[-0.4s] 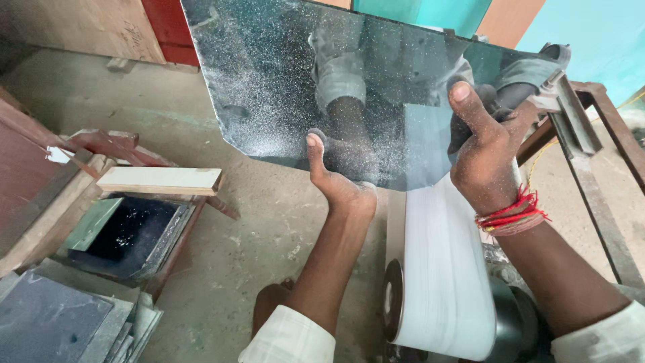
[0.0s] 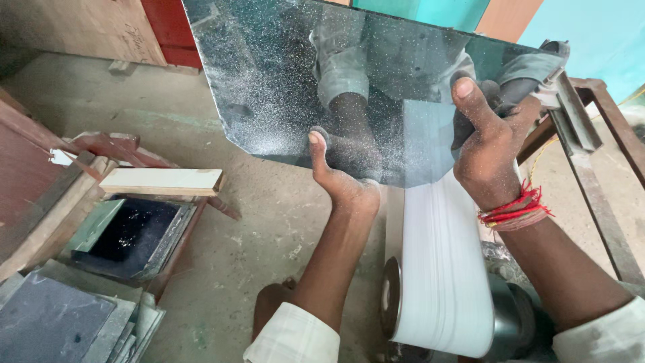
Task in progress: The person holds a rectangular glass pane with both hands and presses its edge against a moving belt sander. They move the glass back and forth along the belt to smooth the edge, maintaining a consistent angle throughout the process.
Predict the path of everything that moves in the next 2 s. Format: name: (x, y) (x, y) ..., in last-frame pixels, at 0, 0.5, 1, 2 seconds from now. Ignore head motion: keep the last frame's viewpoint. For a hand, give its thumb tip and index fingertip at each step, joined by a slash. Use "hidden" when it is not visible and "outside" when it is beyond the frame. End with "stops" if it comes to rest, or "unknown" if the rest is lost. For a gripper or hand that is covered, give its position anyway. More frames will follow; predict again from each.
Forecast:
right hand: (463, 90)/(480, 80) (440, 94)/(459, 78) (458, 83)/(484, 68) (462, 85)/(487, 69)

